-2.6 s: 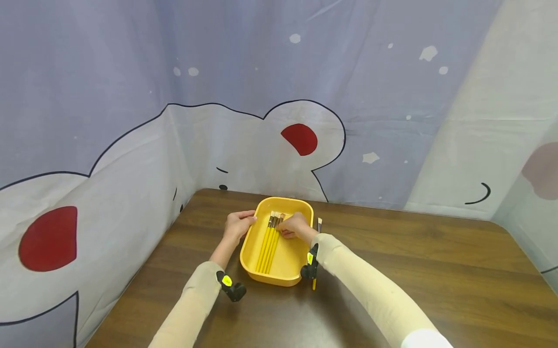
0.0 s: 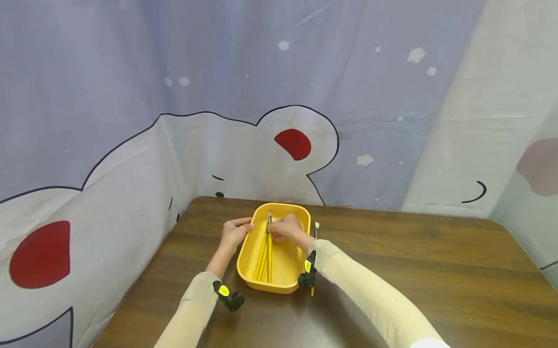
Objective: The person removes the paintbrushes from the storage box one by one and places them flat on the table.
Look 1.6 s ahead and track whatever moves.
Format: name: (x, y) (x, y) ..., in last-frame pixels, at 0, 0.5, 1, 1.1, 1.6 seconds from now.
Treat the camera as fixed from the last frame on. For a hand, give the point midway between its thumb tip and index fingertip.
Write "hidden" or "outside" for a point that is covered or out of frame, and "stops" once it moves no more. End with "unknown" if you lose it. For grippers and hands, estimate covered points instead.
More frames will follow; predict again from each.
thick yellow paintbrush: (269, 248) (272, 247) (275, 245) (276, 245) (281, 244)
right hand: (267, 230) (268, 227) (272, 221) (273, 220) (280, 218)

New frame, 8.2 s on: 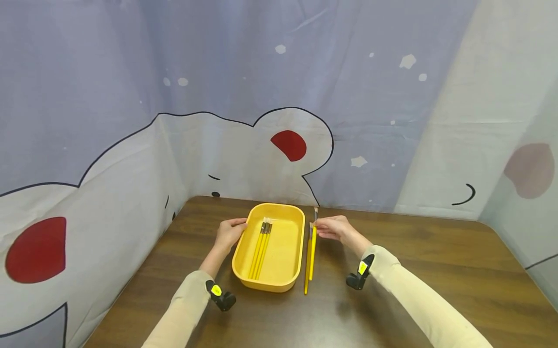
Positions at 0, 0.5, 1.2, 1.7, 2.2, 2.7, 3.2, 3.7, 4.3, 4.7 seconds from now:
thick yellow paintbrush: (313, 245) (313, 247) (315, 251) (315, 254) (316, 256) stops
right hand: (312, 223) (311, 225) (312, 230) (313, 232) stops

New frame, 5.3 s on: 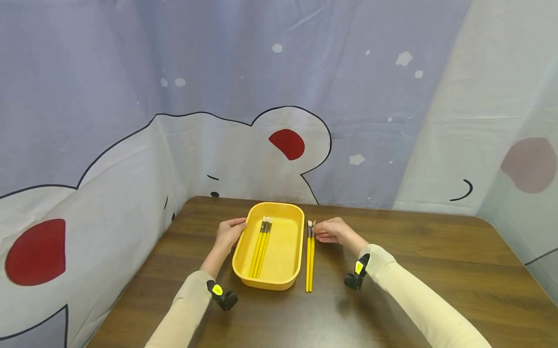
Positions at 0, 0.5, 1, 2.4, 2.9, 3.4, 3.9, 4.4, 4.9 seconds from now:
right hand: (309, 228) (305, 223) (300, 221) (283, 215) (277, 216) (272, 218) (268, 217) (265, 219) (265, 223)

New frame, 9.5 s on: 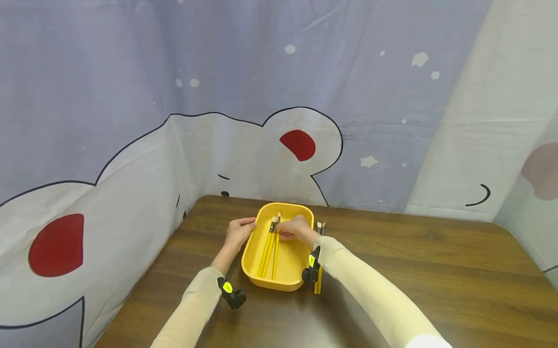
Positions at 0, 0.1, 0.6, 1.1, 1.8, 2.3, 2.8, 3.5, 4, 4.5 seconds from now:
yellow paintbrush: (276, 246) (276, 246) (275, 245) (276, 243) (282, 243) (286, 242) (290, 242) (294, 242) (299, 246) (303, 248)
right hand: (277, 229) (276, 229) (275, 226) (276, 223) (281, 222) (286, 221) (289, 219) (294, 221) (299, 224) (303, 226)

